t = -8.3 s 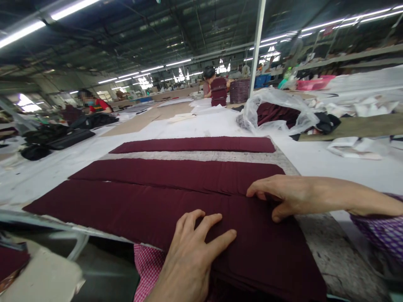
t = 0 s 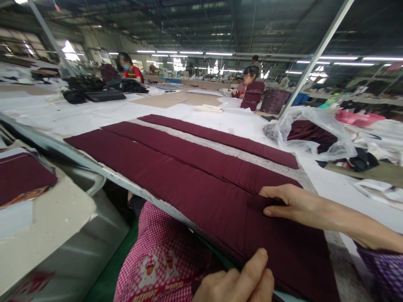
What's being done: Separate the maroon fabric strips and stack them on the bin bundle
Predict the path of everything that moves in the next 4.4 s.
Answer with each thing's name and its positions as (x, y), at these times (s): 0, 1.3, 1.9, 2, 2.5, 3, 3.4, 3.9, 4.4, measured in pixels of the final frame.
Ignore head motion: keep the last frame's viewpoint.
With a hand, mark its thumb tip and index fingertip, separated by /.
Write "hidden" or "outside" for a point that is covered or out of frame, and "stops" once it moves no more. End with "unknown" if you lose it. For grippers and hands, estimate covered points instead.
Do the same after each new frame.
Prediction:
small stack of maroon fabric pieces: hidden hidden hidden (245, 294) (245, 293) (246, 299) (258, 291) (258, 290) (257, 293)
left hand: (255, 275)/(268, 275) (244, 273)/(259, 262) (234, 269)/(246, 255) (225, 267)/(238, 249) (219, 268)/(232, 251) (227, 271)/(234, 260) (234, 262)/(246, 248) (235, 259)/(247, 248) (232, 260)/(247, 248)
right hand: (260, 209)/(261, 212) (254, 209)/(250, 206) (250, 207)/(255, 208) (250, 207)/(256, 208) (254, 211)/(262, 213) (247, 208)/(251, 209) (258, 195)/(253, 184) (257, 207)/(249, 199) (252, 202)/(257, 206)

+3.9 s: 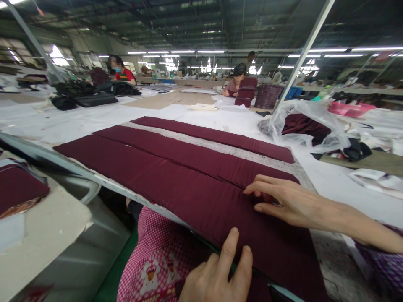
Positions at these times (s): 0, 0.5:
right hand: (254, 205)/(245, 197) (248, 200)/(253, 203)

